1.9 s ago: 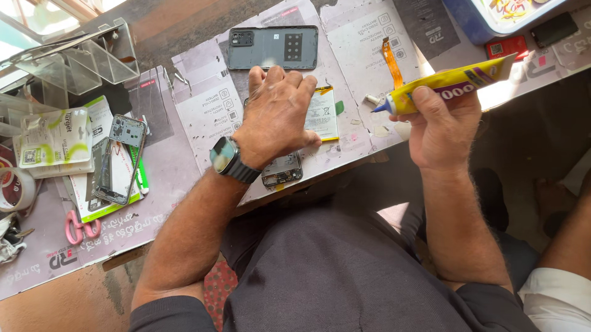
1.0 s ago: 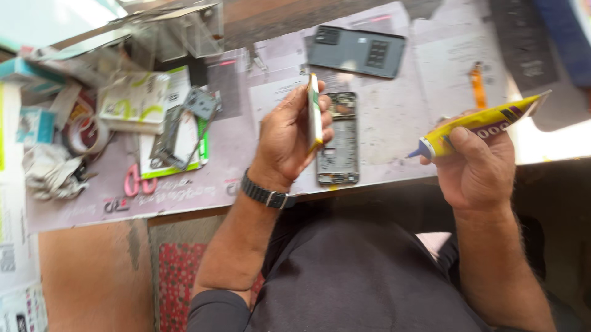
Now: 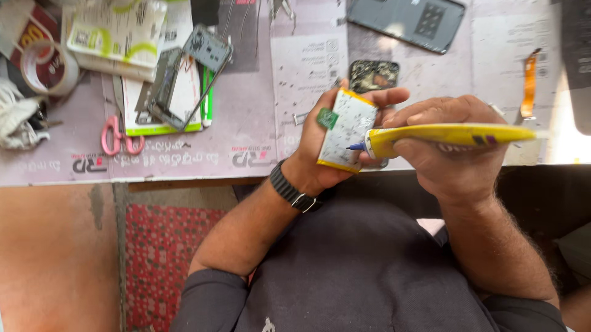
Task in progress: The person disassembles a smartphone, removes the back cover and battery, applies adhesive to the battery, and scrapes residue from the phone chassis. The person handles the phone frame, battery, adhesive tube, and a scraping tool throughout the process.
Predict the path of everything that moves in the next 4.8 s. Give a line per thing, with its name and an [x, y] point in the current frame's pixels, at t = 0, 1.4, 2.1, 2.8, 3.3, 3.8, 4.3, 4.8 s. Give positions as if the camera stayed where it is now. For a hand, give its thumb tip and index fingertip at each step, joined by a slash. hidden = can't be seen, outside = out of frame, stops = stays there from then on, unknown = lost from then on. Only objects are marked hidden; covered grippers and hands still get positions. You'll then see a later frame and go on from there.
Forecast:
yellow adhesive tube with blue nozzle: [443, 137] [415, 151] [457, 82] [446, 86] [419, 90] [420, 122] [402, 122] [407, 113]
left hand: [339, 77]/[405, 93] [339, 86]/[392, 102] [336, 92]/[388, 108] [340, 98]/[392, 106] [335, 95]/[382, 105] [330, 90]/[378, 101] [332, 90]/[385, 98] [332, 93]/[382, 103]
right hand: [398, 138]/[412, 125] [364, 153]/[378, 135] [478, 72]/[435, 80] [526, 46]/[436, 83] [443, 76]/[425, 70] [396, 136]/[402, 118] [376, 139]/[384, 117] [378, 126]/[387, 114]

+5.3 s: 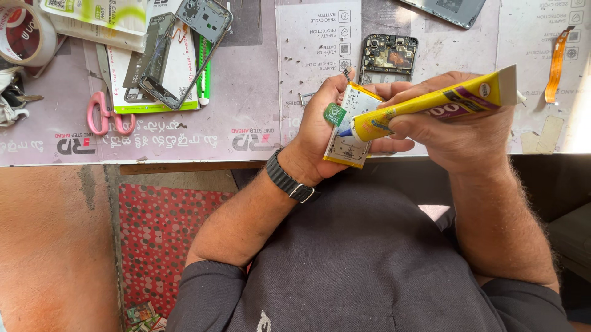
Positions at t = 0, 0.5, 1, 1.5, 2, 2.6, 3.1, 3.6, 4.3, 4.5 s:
silver phone battery with yellow edges and green tab: [353, 125] [353, 125] [352, 127] [351, 128] [353, 133] [353, 134] [350, 131] [338, 118] [341, 123] [342, 123]
yellow adhesive tube with blue nozzle: [432, 105] [430, 110] [439, 94] [447, 77] [451, 69] [453, 69] [478, 60] [444, 131] [450, 117] [453, 114]
left hand: [344, 72]/[398, 90] [345, 71]/[398, 90] [345, 74]/[397, 89] [346, 71]/[411, 86] [349, 74]/[412, 85] [349, 77]/[412, 89] [346, 75]/[412, 92] [321, 57]/[389, 76] [326, 60]/[395, 81] [329, 60]/[398, 82]
right hand: [397, 112]/[410, 92] [394, 119]/[407, 103] [404, 104]/[417, 86] [411, 87]/[429, 72] [416, 79]/[430, 65] [423, 79]/[437, 59] [451, 78]/[463, 53] [410, 143]/[422, 126] [410, 129]/[426, 110] [412, 127]/[427, 106]

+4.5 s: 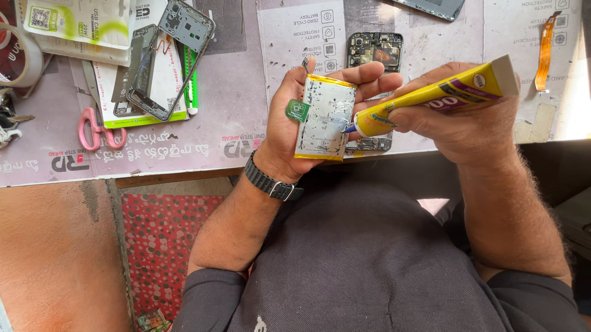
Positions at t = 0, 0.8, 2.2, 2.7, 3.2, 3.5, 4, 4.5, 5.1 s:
yellow adhesive tube with blue nozzle: [432, 101] [430, 102] [444, 80] [447, 69] [450, 66] [450, 83] [455, 67] [429, 108] [397, 90]
left hand: [307, 56]/[376, 73] [306, 58]/[378, 72] [309, 62]/[381, 73] [309, 62]/[384, 77] [310, 63]/[386, 79] [311, 62]/[386, 78] [313, 61]/[388, 76] [317, 60]/[385, 74] [312, 64]/[373, 77]
right hand: [393, 117]/[406, 95] [388, 115]/[402, 97] [401, 95]/[416, 77] [403, 86]/[418, 69] [408, 82]/[426, 61] [408, 93]/[423, 75] [412, 84]/[428, 66] [391, 121]/[400, 96] [360, 102]/[372, 86]

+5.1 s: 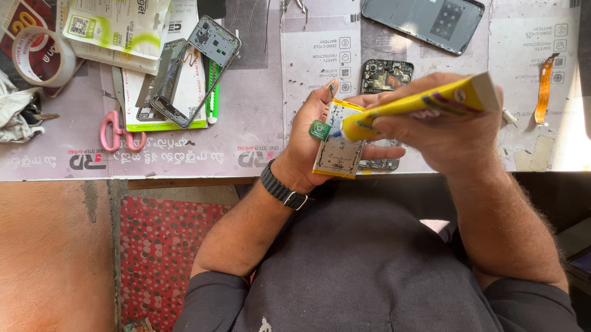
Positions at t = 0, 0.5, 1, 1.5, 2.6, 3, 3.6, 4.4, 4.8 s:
silver phone battery with yellow edges and green tab: [341, 139] [347, 146] [373, 138] [402, 150] [405, 134] [397, 134] [377, 128] [387, 132] [387, 132]
yellow adhesive tube with blue nozzle: [417, 109] [424, 88] outside [535, 52] [530, 42] [530, 42] [530, 42] [530, 42] outside
small white tube cap: [510, 117] [510, 117] [510, 117] [510, 117] [510, 117] [510, 117] [510, 117] [516, 128] [583, 118]
left hand: [330, 83]/[388, 99] [337, 86]/[401, 95] [336, 80]/[399, 98] [357, 82]/[421, 103] [335, 89]/[367, 79] [358, 134]/[363, 113] [355, 124]/[351, 129] [325, 110]/[317, 87] [555, 48]/[590, 47]
right hand: [378, 119]/[390, 106] [394, 97]/[407, 79] outside [557, 27]/[567, 36] [381, 163]/[414, 59] [387, 162]/[440, 69] [354, 157]/[369, 83] [524, 131]/[533, 122] outside

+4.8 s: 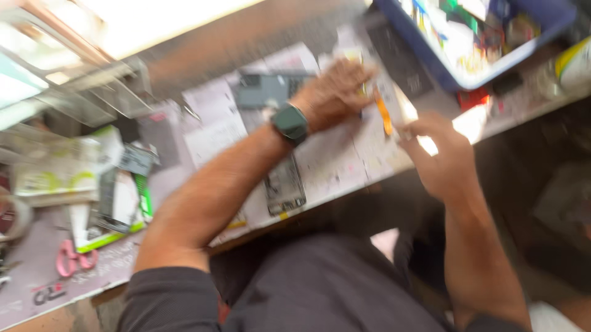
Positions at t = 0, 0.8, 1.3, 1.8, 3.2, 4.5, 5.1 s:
yellow adhesive tube with blue nozzle: [355, 68] [342, 153] [330, 160] [328, 152] [319, 154] [298, 149] hidden
small white tube cap: [403, 135] [404, 140] [380, 143] [375, 138] [363, 139] hidden hidden
left hand: [357, 100]/[376, 93] [362, 172]/[370, 126] [342, 182]/[345, 134] [339, 177]/[343, 129] [330, 177]/[330, 135] [345, 159]/[368, 137] [253, 186]/[233, 154]
right hand: [401, 144]/[404, 130] [414, 145]/[415, 133] [389, 149]/[383, 133] [380, 145]/[378, 128] [360, 141]/[360, 131] [372, 153]/[375, 174] [530, 65]/[524, 69]

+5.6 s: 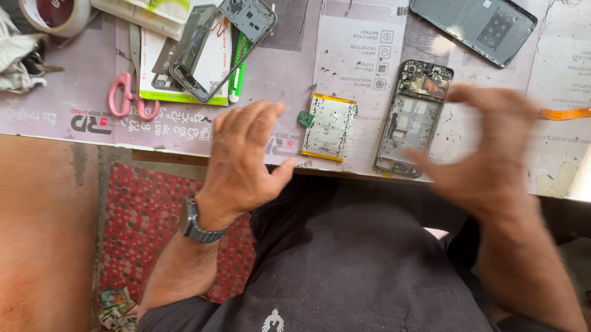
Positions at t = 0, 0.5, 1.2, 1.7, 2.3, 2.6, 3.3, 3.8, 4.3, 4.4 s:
silver phone battery with yellow edges and green tab: [329, 127] [329, 127] [329, 127] [329, 127] [329, 127] [319, 132] [354, 143] [362, 118] [407, 127] [423, 130]
left hand: [294, 160]/[280, 105] [283, 166]/[271, 122] [285, 210]/[285, 190] [282, 183]/[278, 172] [297, 204]/[293, 193] [296, 195]/[289, 181] [315, 189]/[320, 160] [343, 141]/[339, 141] [393, 145]/[391, 146] [406, 152]/[405, 154]
right hand: [411, 155]/[454, 96] [328, 166]/[332, 83] [374, 134]/[384, 96] [433, 148]/[436, 123] [342, 182]/[357, 101] [324, 177]/[325, 94] [346, 177]/[405, 89] [377, 166]/[463, 91] [438, 159]/[524, 120] [444, 158]/[519, 126]

